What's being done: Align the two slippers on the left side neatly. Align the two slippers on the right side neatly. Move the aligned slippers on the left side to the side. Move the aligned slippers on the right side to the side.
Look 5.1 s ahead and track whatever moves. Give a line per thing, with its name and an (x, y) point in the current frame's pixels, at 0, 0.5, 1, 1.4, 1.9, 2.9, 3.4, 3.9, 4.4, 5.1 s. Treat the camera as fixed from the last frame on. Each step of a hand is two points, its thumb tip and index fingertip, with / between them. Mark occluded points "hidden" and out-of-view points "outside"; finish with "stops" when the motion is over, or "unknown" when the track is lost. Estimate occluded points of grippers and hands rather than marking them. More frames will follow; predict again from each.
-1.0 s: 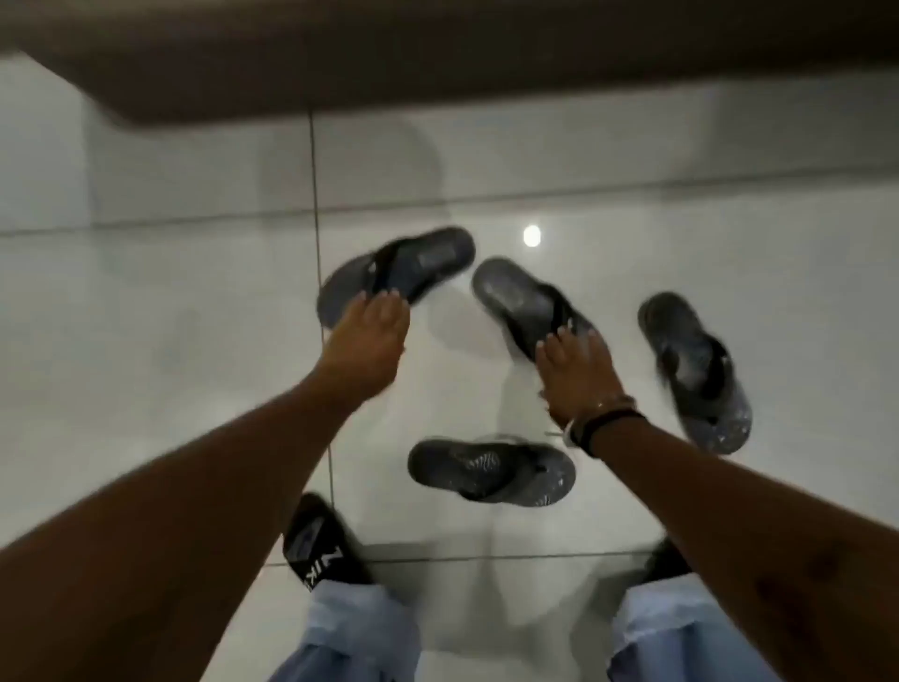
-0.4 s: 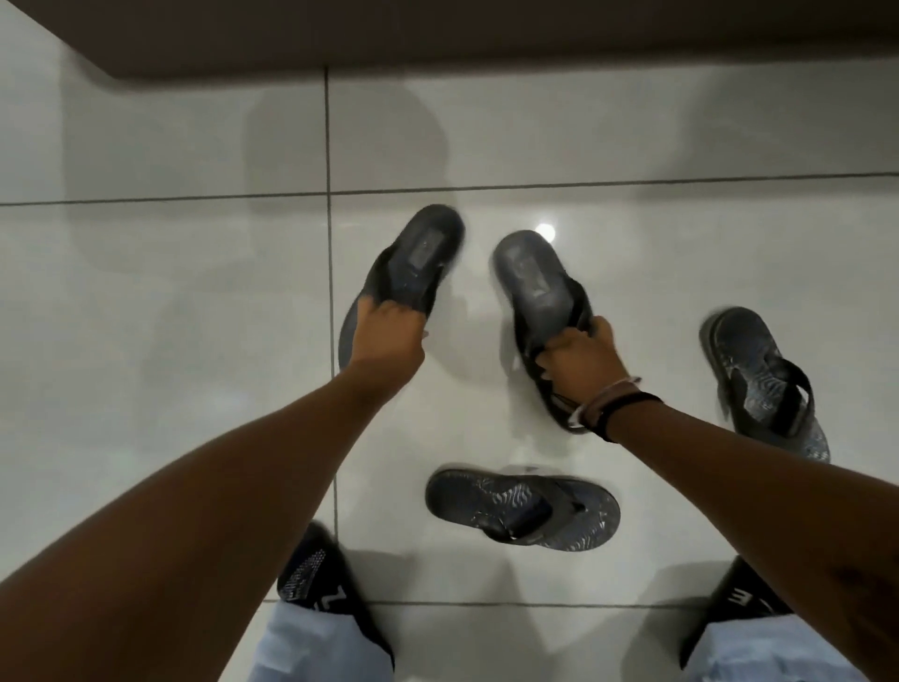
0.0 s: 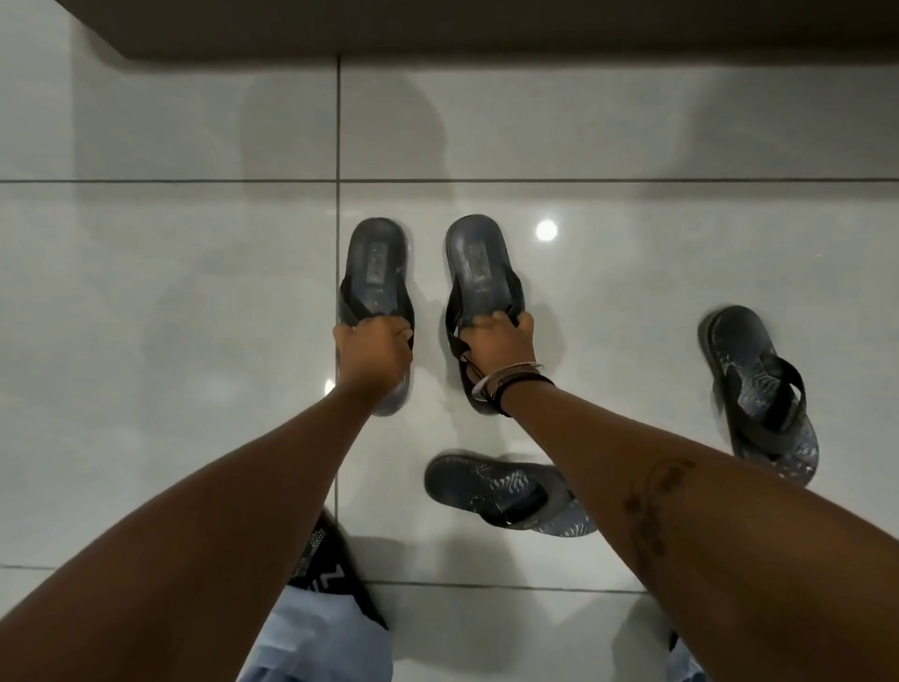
plain dark flip-flop with heel label: (375, 312) (380, 315) (380, 315) (380, 315) (380, 315) (408, 305) (326, 290) (300, 284) (312, 299) (312, 299)
plain dark flip-flop with heel label: (485, 309) (489, 314) (489, 314) (489, 314) (489, 314) (495, 311) (396, 295) (377, 282) (385, 289) (385, 289)
patterned black flip-flop: (511, 494) (521, 495) (648, 476) (713, 367) (711, 359) (711, 359) (711, 359) (711, 359) (711, 359) (720, 366)
patterned black flip-flop: (759, 395) (758, 390) (765, 391) (781, 360) (794, 368) (794, 368) (794, 368) (794, 368) (794, 368) (786, 371)
left hand: (397, 328)/(408, 341) (554, 463)/(522, 484) (705, 479)/(679, 483) (754, 398)/(744, 397) (658, 332)/(652, 328) (460, 309)/(455, 317) (348, 287)/(352, 300) (331, 281)/(333, 291) (499, 291)/(463, 254) (613, 347)/(575, 286)
right hand: (476, 349)/(468, 343) (738, 424)/(745, 388) (793, 418)/(778, 417) (797, 388)/(784, 381) (728, 377)/(726, 357) (559, 374)/(590, 306) (559, 374)/(591, 305) (559, 375)/(592, 306) (650, 316)/(685, 286) (761, 354)/(762, 358)

